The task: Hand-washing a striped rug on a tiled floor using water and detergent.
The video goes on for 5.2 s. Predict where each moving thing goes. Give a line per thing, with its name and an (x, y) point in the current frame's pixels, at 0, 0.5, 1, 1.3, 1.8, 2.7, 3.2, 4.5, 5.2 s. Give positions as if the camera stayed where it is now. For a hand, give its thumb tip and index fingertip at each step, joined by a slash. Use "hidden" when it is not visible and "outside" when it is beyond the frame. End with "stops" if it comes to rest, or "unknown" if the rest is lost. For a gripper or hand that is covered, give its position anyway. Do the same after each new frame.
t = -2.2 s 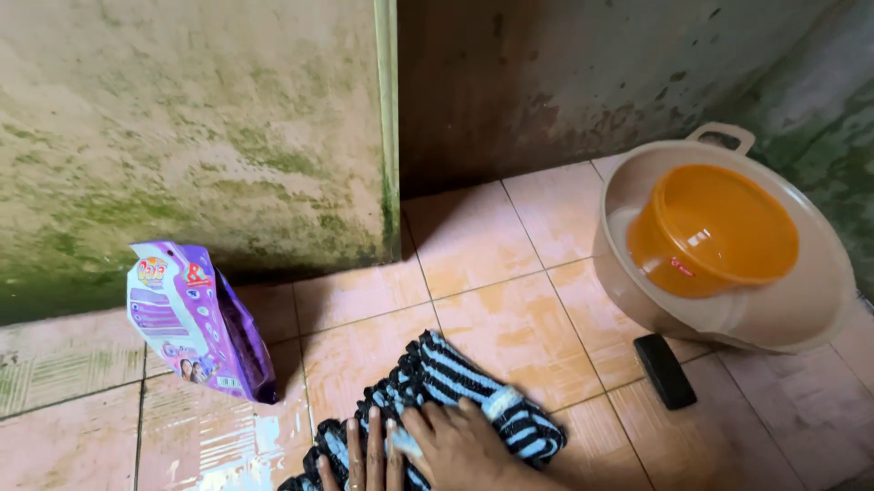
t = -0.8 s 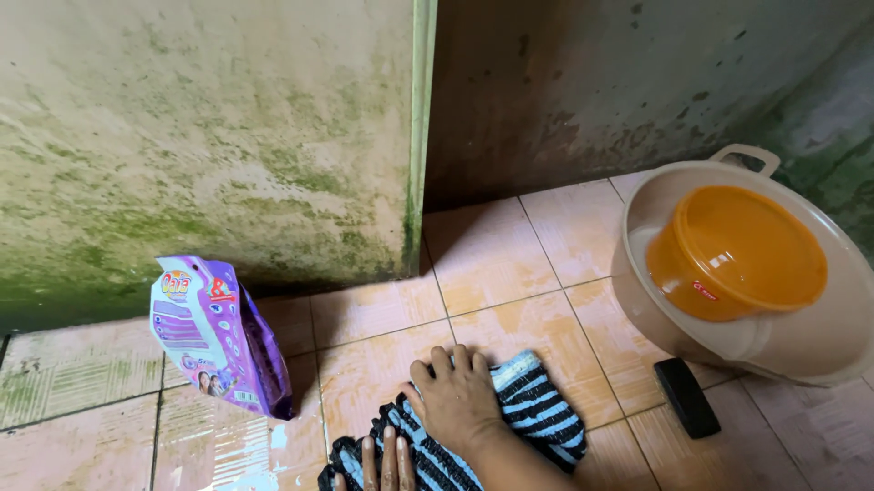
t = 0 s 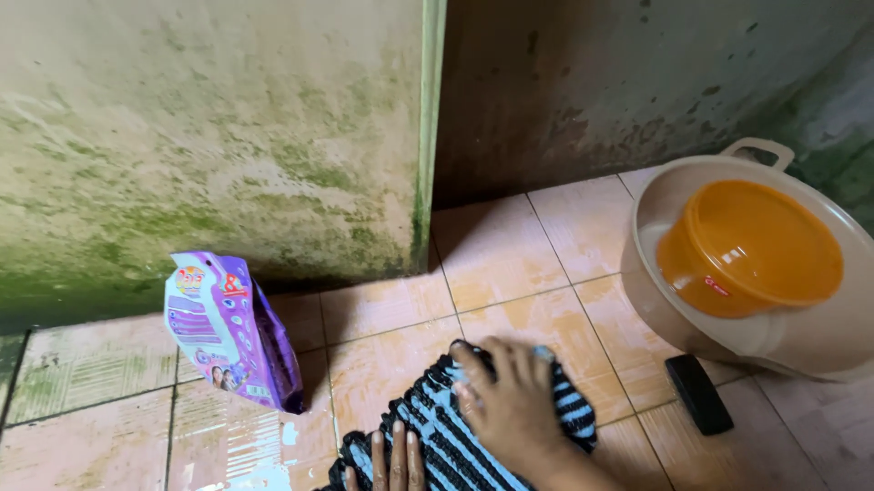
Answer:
blue and black striped rug: (434, 443) (424, 440) (444, 442) (442, 444) (448, 443) (463, 438) (448, 435) (433, 406) (440, 405)
left hand: (415, 451)/(409, 434) (406, 455)/(404, 430) (453, 479)/(406, 426) (437, 468)/(413, 425) (449, 481)/(410, 428) (470, 479)/(434, 406) (464, 484)/(420, 428) (452, 472)/(442, 469) (411, 407)/(404, 395)
right hand: (455, 392)/(453, 349) (420, 482)/(431, 461) (468, 330)/(480, 319) (440, 478)/(443, 445) (460, 360)/(474, 337) (500, 381)/(520, 321) (475, 405)/(486, 348) (617, 317)/(611, 318) (574, 324)/(593, 309)

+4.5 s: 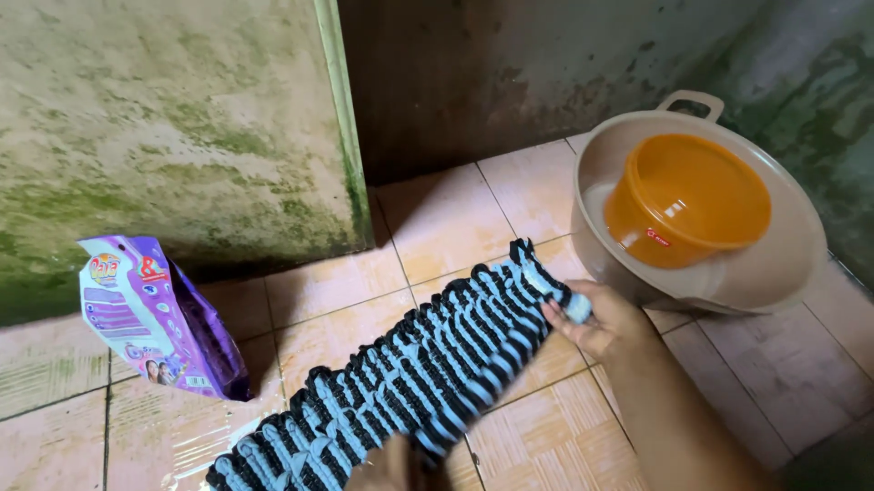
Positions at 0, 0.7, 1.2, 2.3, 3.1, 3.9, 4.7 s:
blue and black striped rug: (393, 386) (399, 384) (390, 413) (401, 412) (403, 404) stops
left hand: (416, 450)/(406, 447) (368, 389)/(361, 378) (439, 427)/(409, 367) (436, 424)/(409, 359) (438, 417)/(406, 358) stops
right hand: (569, 282)/(564, 284) (528, 292)/(546, 277) (422, 373)/(437, 316) (423, 375)/(439, 343) (422, 333)/(443, 315) (427, 307)/(447, 314) (443, 333)/(461, 315)

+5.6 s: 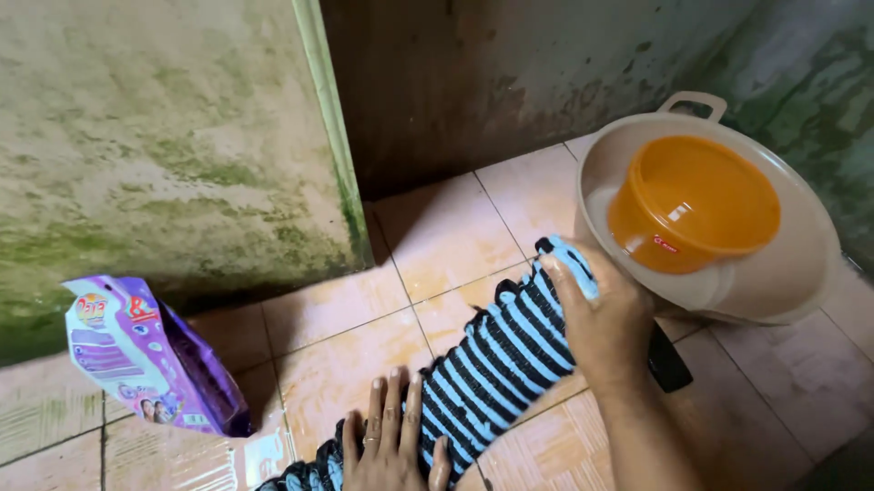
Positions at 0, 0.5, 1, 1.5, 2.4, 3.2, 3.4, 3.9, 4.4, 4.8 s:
orange plastic container: (694, 203) (694, 203) (694, 203) (691, 199) (744, 201) (744, 164) (854, 76) (740, 192) (720, 163) outside
right hand: (545, 271)/(562, 242) (456, 331)/(505, 285) (534, 274)/(522, 253) (748, 222)/(739, 233) (731, 246)/(726, 215) (734, 176)/(765, 170) (800, 137)/(856, 120) (754, 241)/(737, 230) (765, 153)/(792, 154) (837, 118)/outside

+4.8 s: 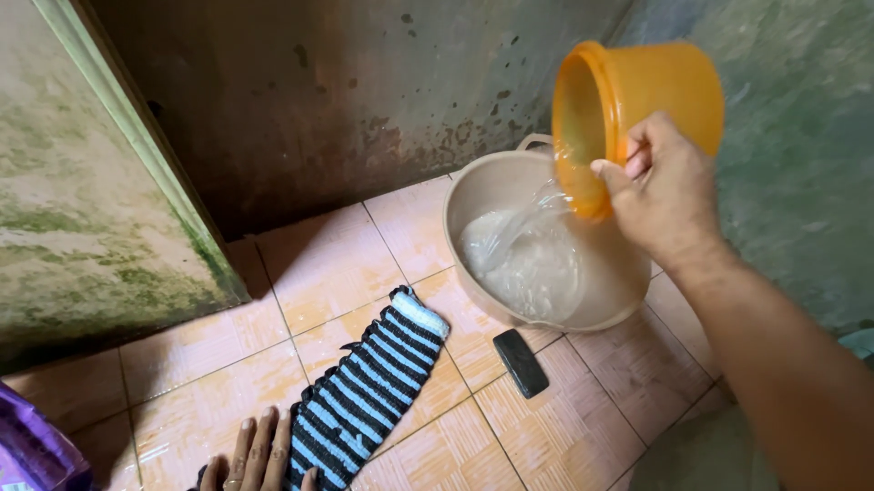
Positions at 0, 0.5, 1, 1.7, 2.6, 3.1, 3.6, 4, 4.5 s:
orange plastic container: (635, 117) (582, 219) (521, 244) (440, 260) (519, 161) (559, 256) (526, 209) (480, 266) (357, 353)
left hand: (312, 465)/(282, 415) (314, 464)/(287, 413) (314, 470)/(287, 416) (312, 480)/(279, 420) (307, 478)/(277, 415) (310, 478)/(282, 412) (310, 477)/(280, 412) (310, 479)/(281, 414) (315, 489)/(289, 411)
right hand: (596, 170)/(629, 156) (543, 248)/(559, 224) (546, 241)/(561, 239) (493, 276)/(516, 265) (511, 249)/(529, 231) (550, 256)/(566, 241) (569, 196)/(586, 197) (504, 279)/(531, 275) (378, 442)/(410, 426)

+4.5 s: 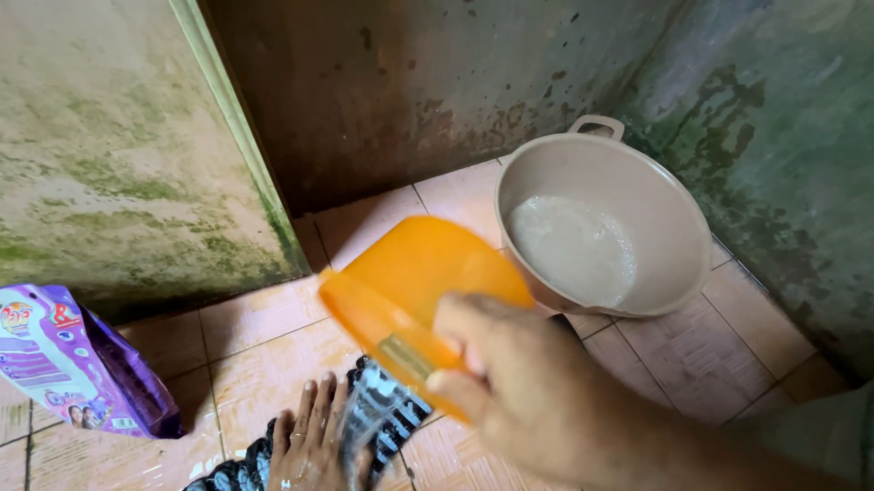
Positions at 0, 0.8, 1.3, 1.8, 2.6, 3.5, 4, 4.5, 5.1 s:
blue and black striped rug: (361, 406) (367, 399) (364, 402) (344, 434) (336, 433) (321, 403) (323, 409) stops
orange plastic container: (421, 300) (562, 227) (573, 177) (413, 314) (563, 221) (587, 212) stops
black scrub brush: (565, 330) (565, 330) (565, 330) (565, 330) (565, 330) (430, 348) (468, 300) (395, 362) (356, 388)
left hand: (365, 441)/(343, 369) (361, 432)/(337, 371) (360, 432)/(336, 369) (363, 437)/(329, 387) outside/(344, 428) (341, 439)/(302, 379) (325, 477)/(290, 403) (330, 474)/(277, 412) (327, 470)/(275, 416)
right hand: (438, 379)/(469, 366) (579, 227)/(599, 222) (629, 167)/(648, 171) (425, 373)/(454, 355) (583, 228)/(607, 203) (422, 351)/(412, 343) (447, 318)/(431, 276) (408, 371)/(368, 342) (364, 397)/(339, 368)

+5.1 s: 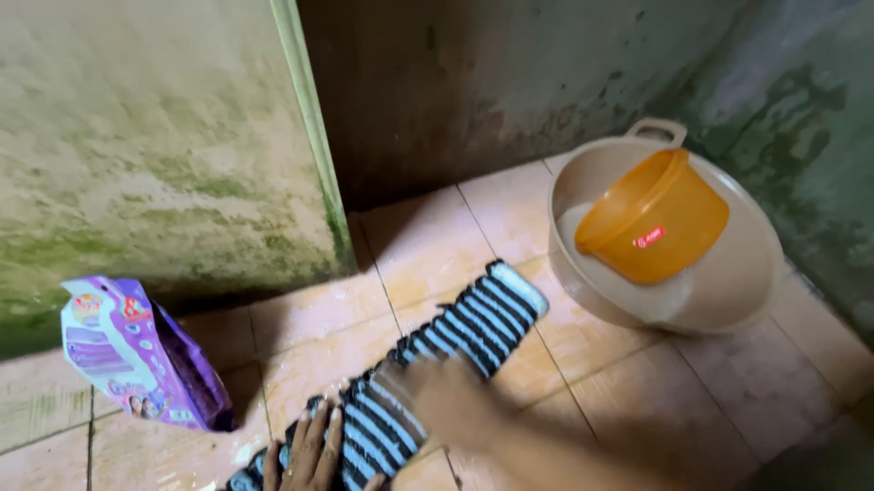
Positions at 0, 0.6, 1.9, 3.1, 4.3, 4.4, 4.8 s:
black scrub brush: (412, 390) (403, 405) (455, 357) (407, 397) (384, 450) (402, 433) (480, 350)
left hand: (378, 468)/(330, 412) (378, 473)/(333, 410) (384, 470)/(337, 404) (378, 472)/(332, 410) (374, 472)/(341, 401) stops
right hand: (416, 397)/(391, 367) (408, 413)/(376, 384) (455, 354)/(423, 325) (412, 407)/(380, 374) outside/(358, 429) (415, 447)/(390, 397) (461, 364)/(473, 319)

